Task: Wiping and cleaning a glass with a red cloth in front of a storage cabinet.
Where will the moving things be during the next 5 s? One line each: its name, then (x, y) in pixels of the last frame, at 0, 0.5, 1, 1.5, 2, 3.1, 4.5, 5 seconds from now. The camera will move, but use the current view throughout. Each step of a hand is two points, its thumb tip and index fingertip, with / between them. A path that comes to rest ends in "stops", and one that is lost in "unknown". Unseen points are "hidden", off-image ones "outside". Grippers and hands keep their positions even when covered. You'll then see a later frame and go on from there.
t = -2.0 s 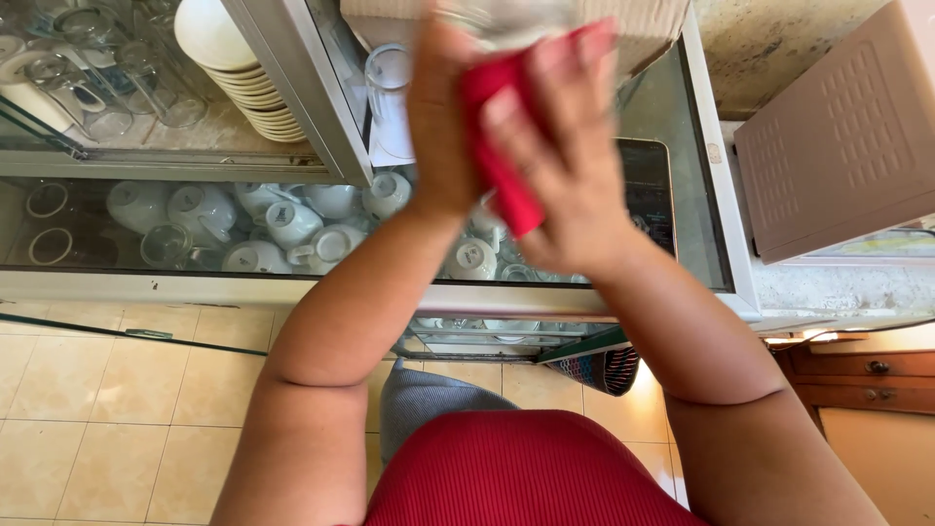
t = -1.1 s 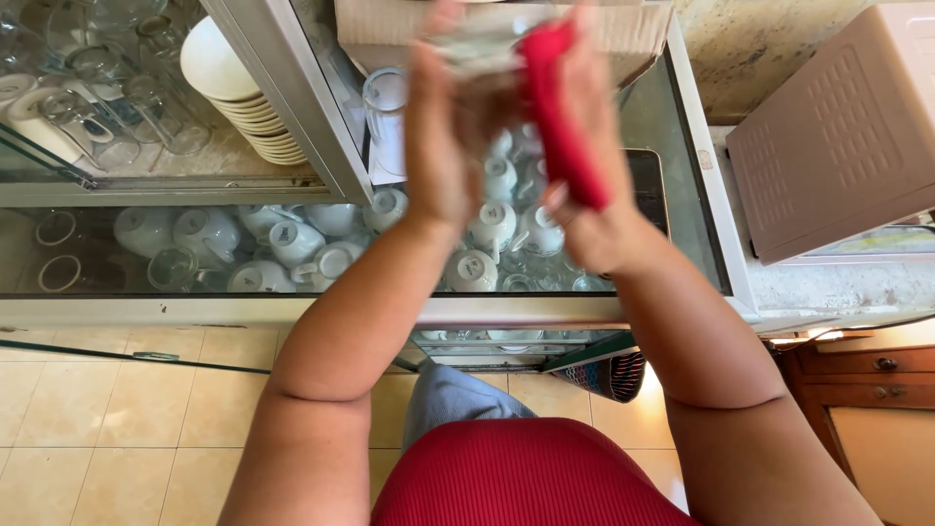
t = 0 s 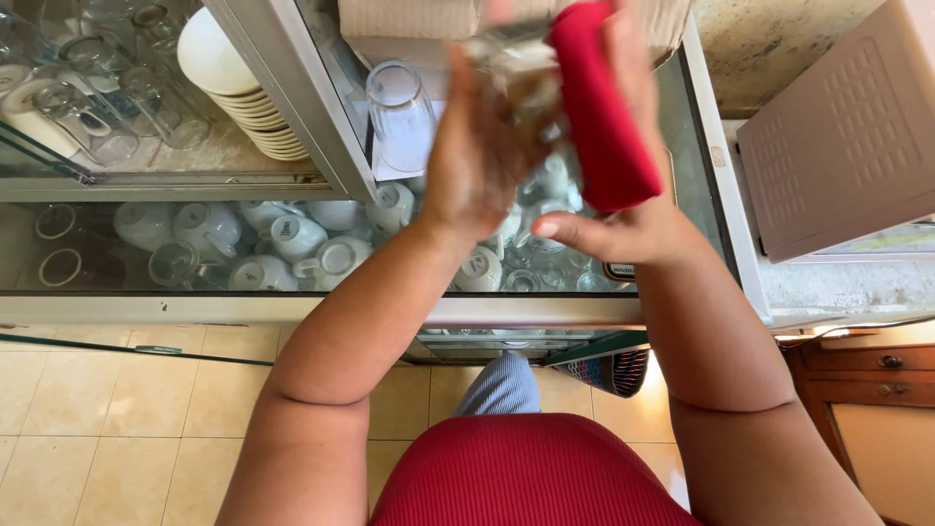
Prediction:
clear drinking glass: (523, 102) (559, 98) (482, 70) (504, 86) (545, 113) (547, 171) hidden hidden
red cloth: (602, 110) (614, 110) (536, 142) (578, 100) (633, 88) (560, 137) (546, 148) (555, 153)
left hand: (442, 63)/(525, 30) (469, 70)/(506, 18) (419, 60)/(479, 26) (489, 101)/(482, 25) (577, 180)/(543, 71) (569, 175)/(558, 127) (569, 159)/(561, 119) (569, 156)/(563, 116)
right hand: (551, 219)/(610, 37) (594, 105)/(614, 52) (518, 201)/(513, 111) (556, 180)/(576, 40) (605, 161)/(626, 26) (549, 200)/(531, 111) (535, 169)/(528, 101) (544, 170)/(540, 106)

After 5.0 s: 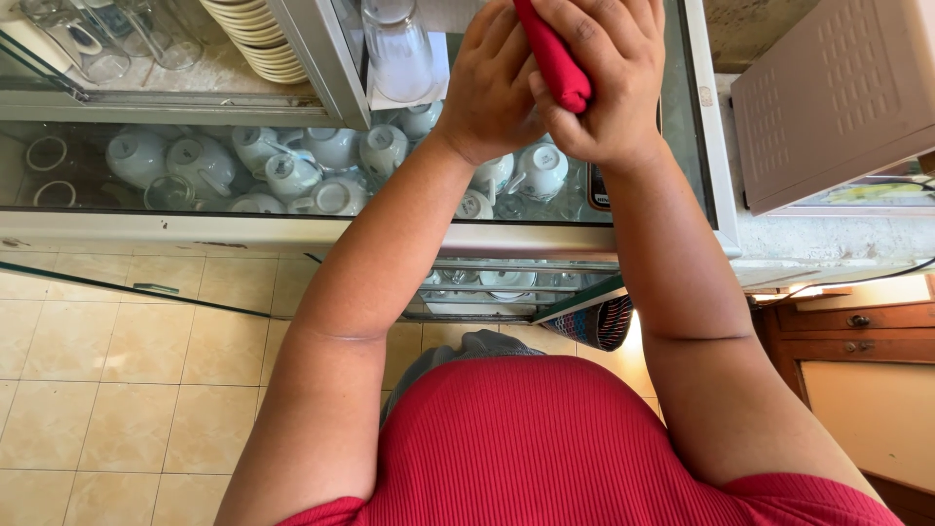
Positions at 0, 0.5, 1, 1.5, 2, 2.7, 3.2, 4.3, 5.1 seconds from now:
clear drinking glass: hidden hidden (582, 67) (574, 50) (576, 54) (566, 54) hidden (523, 63) (535, 18)
red cloth: (555, 56) (564, 36) (718, 5) (640, 7) (647, 9) (608, 22) (547, 40) (558, 48) (610, 13)
left hand: (570, 72)/(565, 24) (579, 81)/(573, 19) (606, 79)/(591, 2) (580, 37)/outside (579, 42)/(588, 2) (601, 76)/outside (558, 58)/outside (549, 45)/outside (577, 63)/outside
right hand: (543, 79)/outside (553, 68)/outside (730, 0)/outside (647, 36)/outside (656, 41)/outside (630, 57)/outside (502, 79)/(525, 3) (521, 81)/(537, 34) (589, 68)/outside

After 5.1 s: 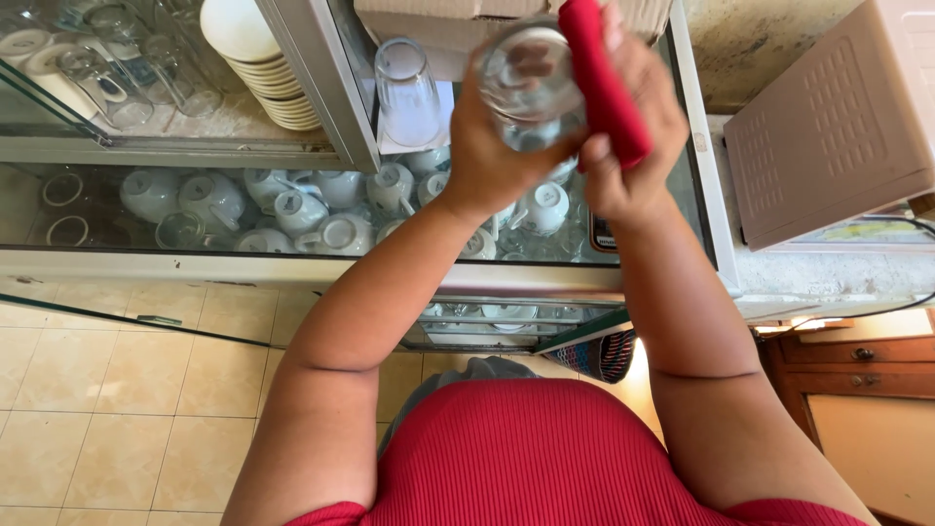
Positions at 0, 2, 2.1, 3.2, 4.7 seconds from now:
clear drinking glass: (533, 88) (580, 98) (582, 98) (577, 158) (502, 96)
red cloth: (603, 85) (629, 109) (630, 108) (633, 98) (524, 148)
left hand: (573, 130)/(520, 30) (519, 91)/(552, 58) (514, 89)/(548, 61) (601, 217)/(552, 83) (446, 74)/(530, 71)
right hand: (585, 134)/(592, 52) (631, 89)/(646, 61) (606, 99)/(624, 69) (680, 141)/(594, 71) (514, 210)/(523, 119)

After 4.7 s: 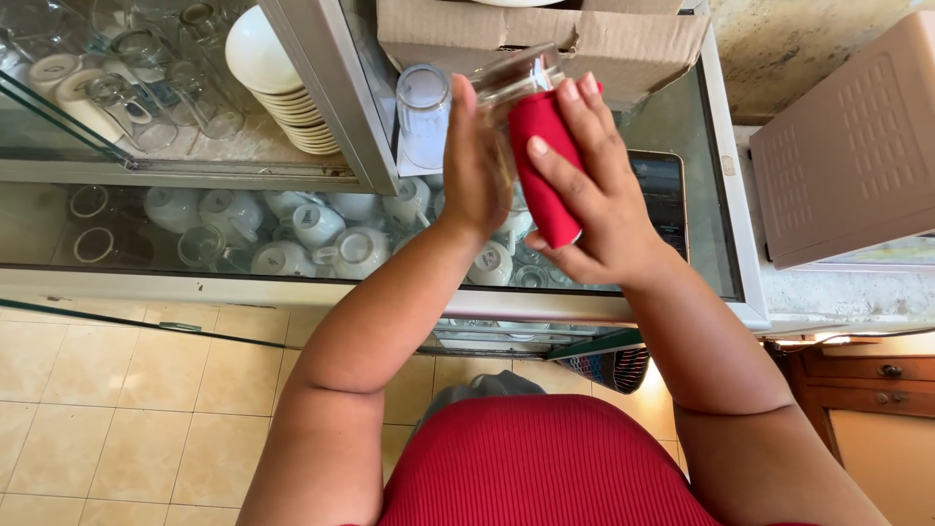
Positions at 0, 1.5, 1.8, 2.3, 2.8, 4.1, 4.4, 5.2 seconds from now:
clear drinking glass: (523, 110) (572, 185) (506, 124) (557, 179) (561, 163) (580, 138) (624, 93) (582, 99)
red cloth: (545, 164) (600, 154) (554, 174) (625, 159) (633, 157) (586, 178) (634, 151) (586, 139)
left hand: (467, 87)/(551, 82) (603, 229)/(591, 120) (528, 146)/(521, 55) (513, 178)/(517, 46) (565, 216)/(580, 88) (521, 156)/(585, 86) (533, 113)/(567, 84) (552, 140)/(532, 43)
right hand: (533, 226)/(545, 135) (595, 195)/(585, 117) (539, 228)/(574, 131) (546, 238)/(573, 121) (572, 206)/(632, 95) (573, 209)/(566, 147) (572, 158)/(600, 125) (573, 163)/(582, 101)

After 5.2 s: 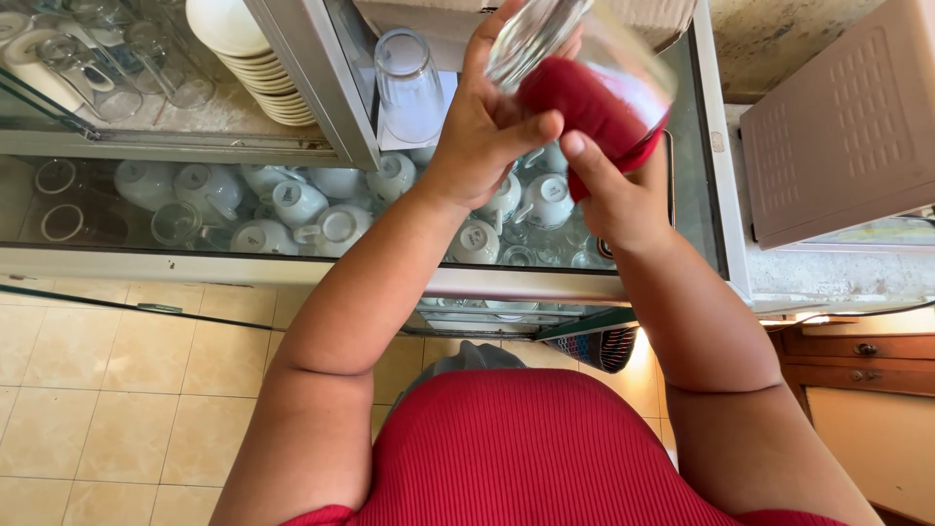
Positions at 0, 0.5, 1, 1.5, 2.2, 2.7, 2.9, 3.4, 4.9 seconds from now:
clear drinking glass: (581, 70) (543, 62) (549, 71) (511, 62) (519, 68) (554, 88) (601, 55) (542, 90) (562, 96)
red cloth: (584, 114) (560, 125) (566, 124) (563, 110) (542, 99) (567, 131) (613, 103) (567, 140) (594, 121)
left hand: (549, 114)/(529, 8) (517, 97)/outside (518, 113)/(528, 11) (464, 42)/(501, 27) (476, 54)/(509, 30) (532, 150)/(514, 0) (539, 100)/(537, 18) (537, 160)/outside (566, 163)/(544, 28)
right hand: (571, 139)/(581, 73) (513, 163)/(541, 93) (522, 151)/(532, 105) (525, 151)/(554, 89) (507, 160)/(537, 72) (592, 155)/(546, 98) (572, 126)/(584, 83) (578, 186)/(543, 108) (648, 96)/(583, 59)

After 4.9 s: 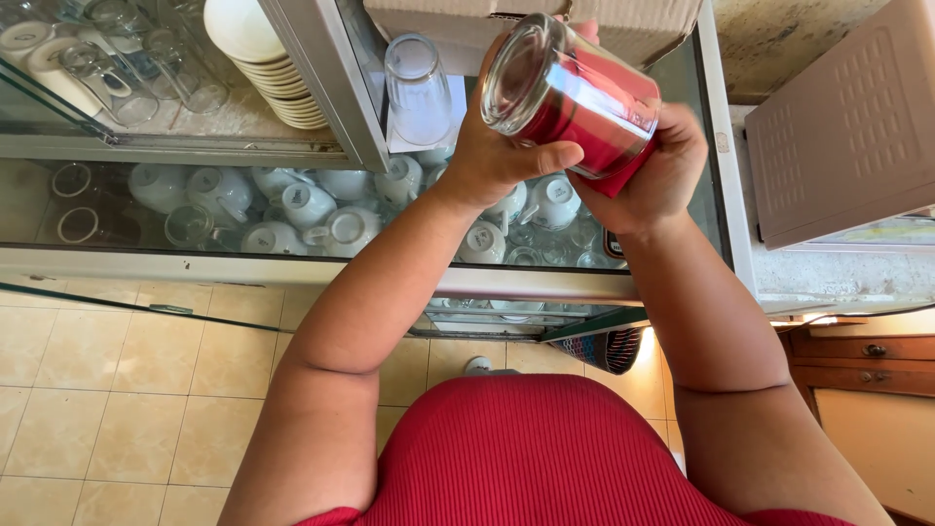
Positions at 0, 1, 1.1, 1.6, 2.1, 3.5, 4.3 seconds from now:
clear drinking glass: (567, 95) (585, 82) (591, 86) (567, 81) (540, 73) (541, 107) hidden
red cloth: (599, 120) (608, 110) (611, 113) (591, 104) (614, 96) (600, 88) (529, 115)
left hand: (572, 161)/(549, 28) (587, 139)/(539, 40) (592, 140)/(550, 44) (564, 137)/(537, 35) (557, 119)/(521, 29) (569, 173)/(564, 73) (561, 112)/(547, 63)
right hand: (653, 95)/(588, 58) (626, 125)/(602, 58) (637, 127)/(616, 58) (610, 104)/(586, 56) (586, 100)/(580, 63) (565, 151)/(591, 48) (508, 196)/(527, 96)

